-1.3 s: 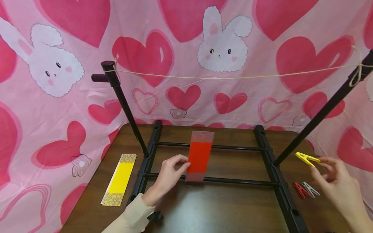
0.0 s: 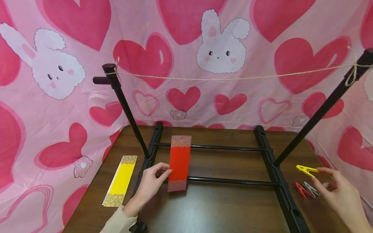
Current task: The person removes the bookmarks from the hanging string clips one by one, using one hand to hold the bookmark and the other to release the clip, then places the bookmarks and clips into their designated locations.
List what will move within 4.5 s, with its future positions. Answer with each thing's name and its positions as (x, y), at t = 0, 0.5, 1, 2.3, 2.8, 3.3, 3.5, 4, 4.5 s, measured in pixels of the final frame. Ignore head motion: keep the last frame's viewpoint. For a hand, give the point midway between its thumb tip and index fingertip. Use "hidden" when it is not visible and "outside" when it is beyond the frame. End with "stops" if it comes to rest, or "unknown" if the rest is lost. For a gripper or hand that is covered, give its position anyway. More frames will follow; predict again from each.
red bookmark with gold patterned ends: (180, 163) (175, 165) (171, 169) (155, 175) (150, 177) (146, 181) (144, 181) (139, 182) (134, 182)
yellow clothespin: (306, 170) (307, 171) (307, 173) (305, 177) (305, 179) (305, 179) (305, 180) (304, 180) (305, 184)
left hand: (171, 172) (167, 174) (162, 176) (146, 183) (140, 185) (137, 187) (134, 188) (129, 190) (123, 190)
right hand: (320, 177) (318, 176) (321, 180) (318, 188) (317, 189) (316, 189) (316, 189) (315, 188) (316, 193)

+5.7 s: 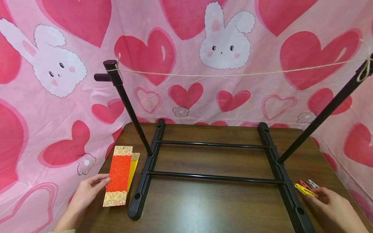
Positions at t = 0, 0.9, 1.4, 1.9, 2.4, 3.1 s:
red bookmark with gold patterned ends: (119, 175) (126, 177) stops
left hand: (108, 180) (116, 182) stops

